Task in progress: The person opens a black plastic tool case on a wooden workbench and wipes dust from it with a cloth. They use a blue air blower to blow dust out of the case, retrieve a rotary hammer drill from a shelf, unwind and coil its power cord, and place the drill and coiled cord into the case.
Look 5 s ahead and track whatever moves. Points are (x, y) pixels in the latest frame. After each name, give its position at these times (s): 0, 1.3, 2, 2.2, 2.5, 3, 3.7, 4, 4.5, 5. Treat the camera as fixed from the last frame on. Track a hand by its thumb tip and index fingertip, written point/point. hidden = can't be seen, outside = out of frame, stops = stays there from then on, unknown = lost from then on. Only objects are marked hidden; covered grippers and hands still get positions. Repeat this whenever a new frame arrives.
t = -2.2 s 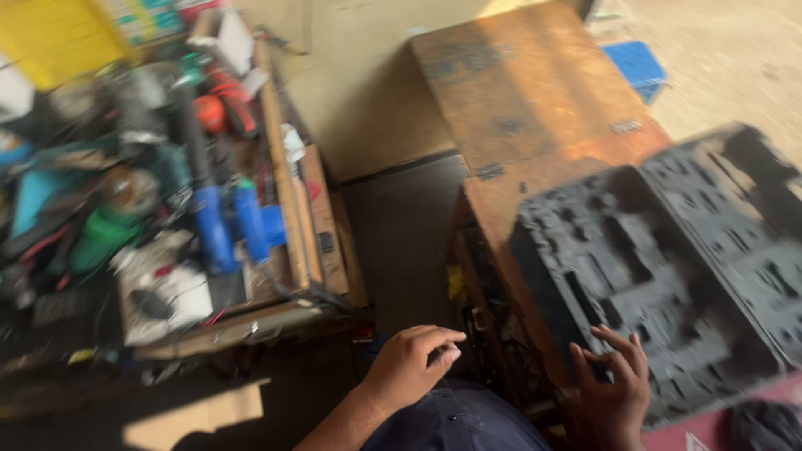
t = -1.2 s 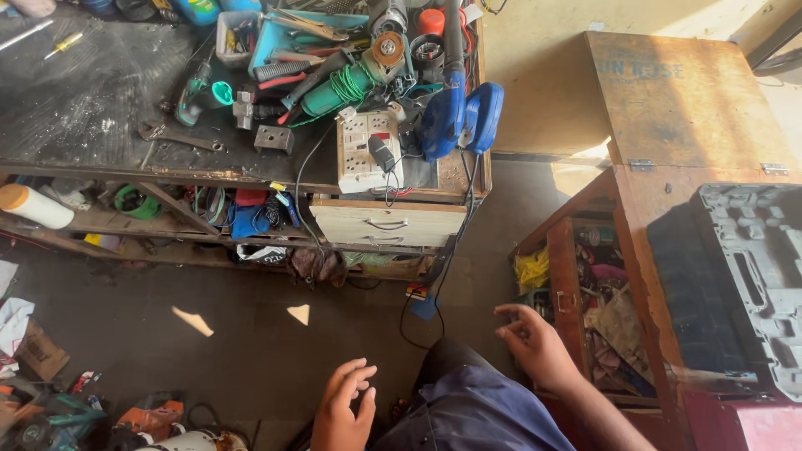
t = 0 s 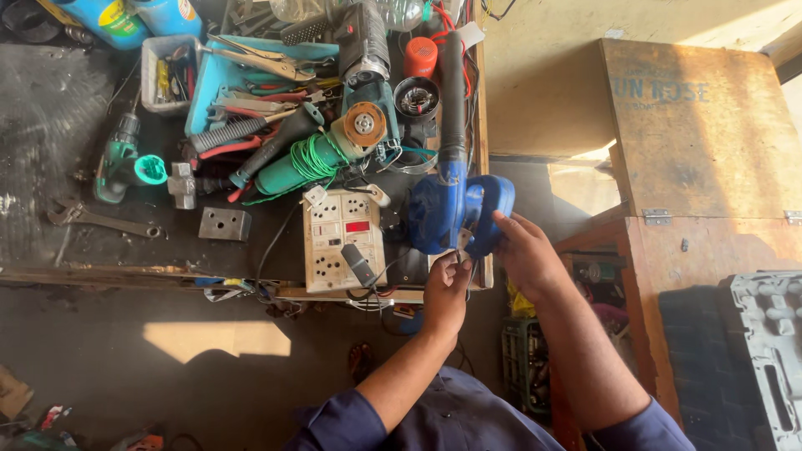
blue air blower: (451, 210) (517, 391) (532, 393) (524, 404) (530, 411) (528, 422) outside outside outside outside
white blower plug: hidden (346, 319) (303, 264) (304, 262) (307, 264) (309, 264) hidden hidden hidden hidden
left hand: (466, 264)/(462, 257) (328, 322)/(341, 298) (309, 271)/(299, 252) (312, 269)/(302, 252) (314, 274)/(305, 255) (318, 274)/(308, 254) (600, 423)/(611, 420) outside (763, 410)/(798, 398) (762, 322)/(785, 316)
right hand: (504, 212)/(486, 210) (570, 411)/(549, 407) (588, 410)/(559, 401) (586, 414)/(555, 405) (590, 427)/(559, 418) (597, 436)/(559, 425) outside outside outside outside

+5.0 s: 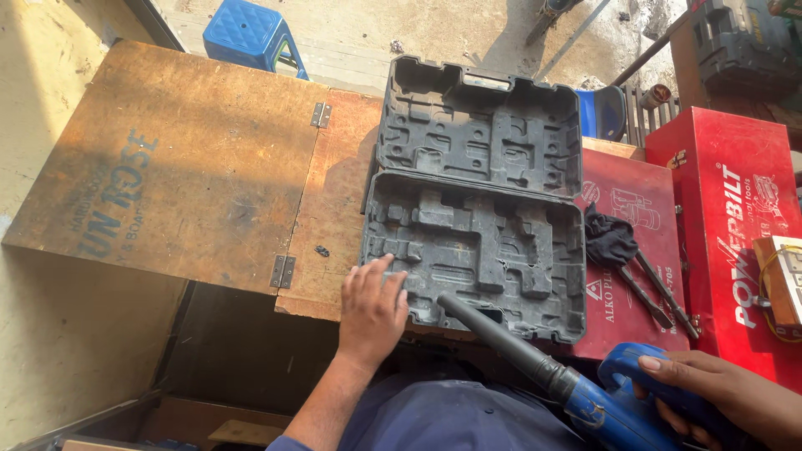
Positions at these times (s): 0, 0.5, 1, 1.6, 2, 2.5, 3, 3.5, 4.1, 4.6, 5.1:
blue air blower: (608, 403) (585, 380) (589, 386) (583, 376) (601, 392) outside outside (667, 447) (666, 266) (608, 346) (645, 408)
left hand: (405, 295)/(403, 273) (373, 260)/(373, 231) (365, 262)/(369, 235) (355, 186)/(341, 176) (396, 207)/(385, 172) (560, 264)/(578, 240) (581, 246)/(573, 247) (570, 282)/(581, 254) (398, 265)/(370, 232) (415, 282)/(410, 245) (441, 260)/(451, 258)
right hand: (646, 359)/(653, 391) (611, 330)/(615, 353) (613, 338)/(613, 356) (608, 335)/(611, 356) (636, 362)/(616, 374) outside outside outside (711, 220)/(685, 257) (601, 291)/(621, 327) (664, 357)/(677, 398)

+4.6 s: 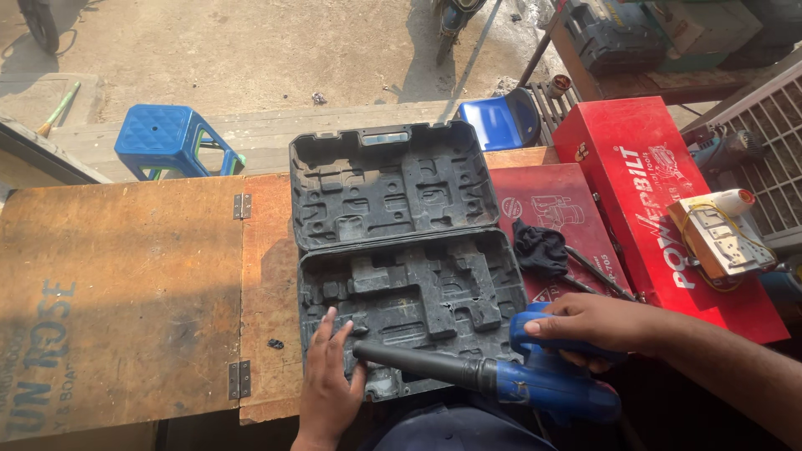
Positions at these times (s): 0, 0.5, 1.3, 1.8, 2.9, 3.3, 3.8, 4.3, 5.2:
blue air blower: (551, 376) (600, 430) (619, 387) (659, 411) (582, 340) (564, 342) (617, 417) (726, 348) (670, 292)
long steel chisel bit: (599, 274) (599, 274) (599, 274) (599, 274) (599, 274) (599, 274) (599, 274) (599, 274) (595, 292)
left hand: (365, 358)/(349, 323) (389, 323)/(400, 314) (417, 357)/(416, 350) (436, 391)/(435, 356) (408, 344)/(402, 321) (380, 315)/(382, 299) (422, 331)/(425, 333) (558, 337)/(559, 314) (605, 315)/(603, 312)
right hand: (529, 323)/(561, 350) (600, 375)/(627, 407) (610, 334)/(646, 374) (653, 339)/(681, 385) (589, 277)/(607, 321) (581, 272)/(586, 318) (615, 378)/(626, 381) (767, 342)/(764, 342) (701, 277)/(697, 281)

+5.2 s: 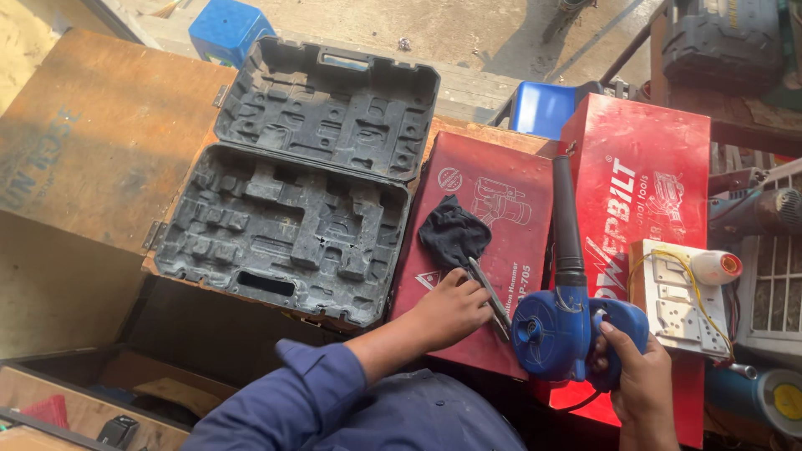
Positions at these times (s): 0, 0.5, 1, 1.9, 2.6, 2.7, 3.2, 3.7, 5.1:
blue air blower: (568, 328) (574, 248) hidden hidden hidden hidden hidden hidden hidden
long steel chisel bit: (491, 296) (504, 310) stops
left hand: (476, 318)/(478, 315) (347, 409)/(351, 397) outside outside outside outside outside unknown
right hand: (606, 325)/(605, 329) (591, 244)/(590, 245) unknown

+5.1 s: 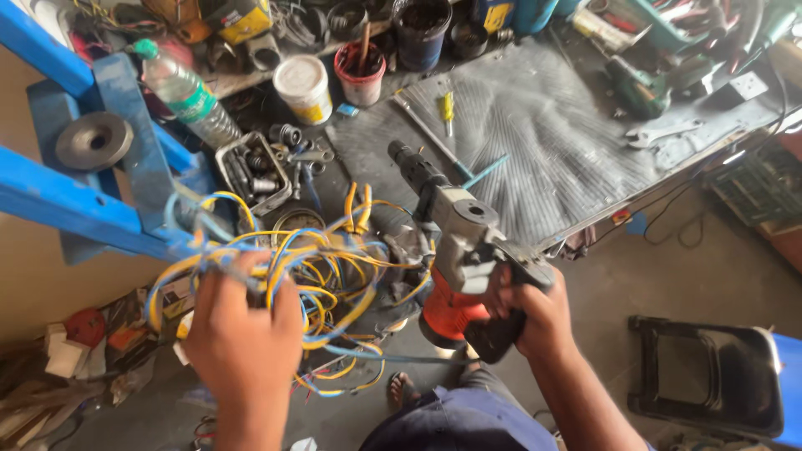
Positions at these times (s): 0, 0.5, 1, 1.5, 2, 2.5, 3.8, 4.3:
orange and grey rotary hammer drill: (466, 251) (651, 178) outside outside outside outside outside outside
yellow and blue power cord: (288, 282) (472, 218) outside outside outside outside outside outside
left hand: (283, 282)/(264, 261) (526, 268)/(529, 276) outside outside outside outside outside outside
right hand: (511, 292)/(509, 281) (746, 263)/(734, 248) outside outside outside outside outside outside

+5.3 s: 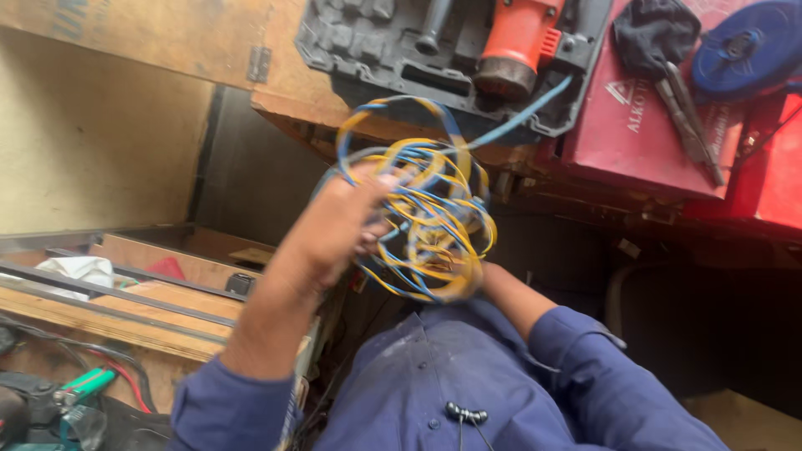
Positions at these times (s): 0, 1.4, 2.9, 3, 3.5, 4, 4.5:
yellow and blue power cord: (420, 213) (463, 272) (431, 294) (448, 302) (483, 314) (453, 342) (482, 390)
grey dirty rag: hidden (514, 302) (784, 105) (783, 87) (663, 103) stops
left hand: (390, 189)/(408, 193) (468, 300)/(459, 300) (380, 298)/(397, 303) (411, 303)/(426, 307) (418, 313)/(444, 313) (403, 344)/(423, 343) (406, 374)/(444, 351)
right hand: (418, 262)/(407, 248) (515, 335)/(517, 301) outside outside (587, 263)/(578, 250) (449, 355)/(445, 315) (509, 417)/(492, 361)

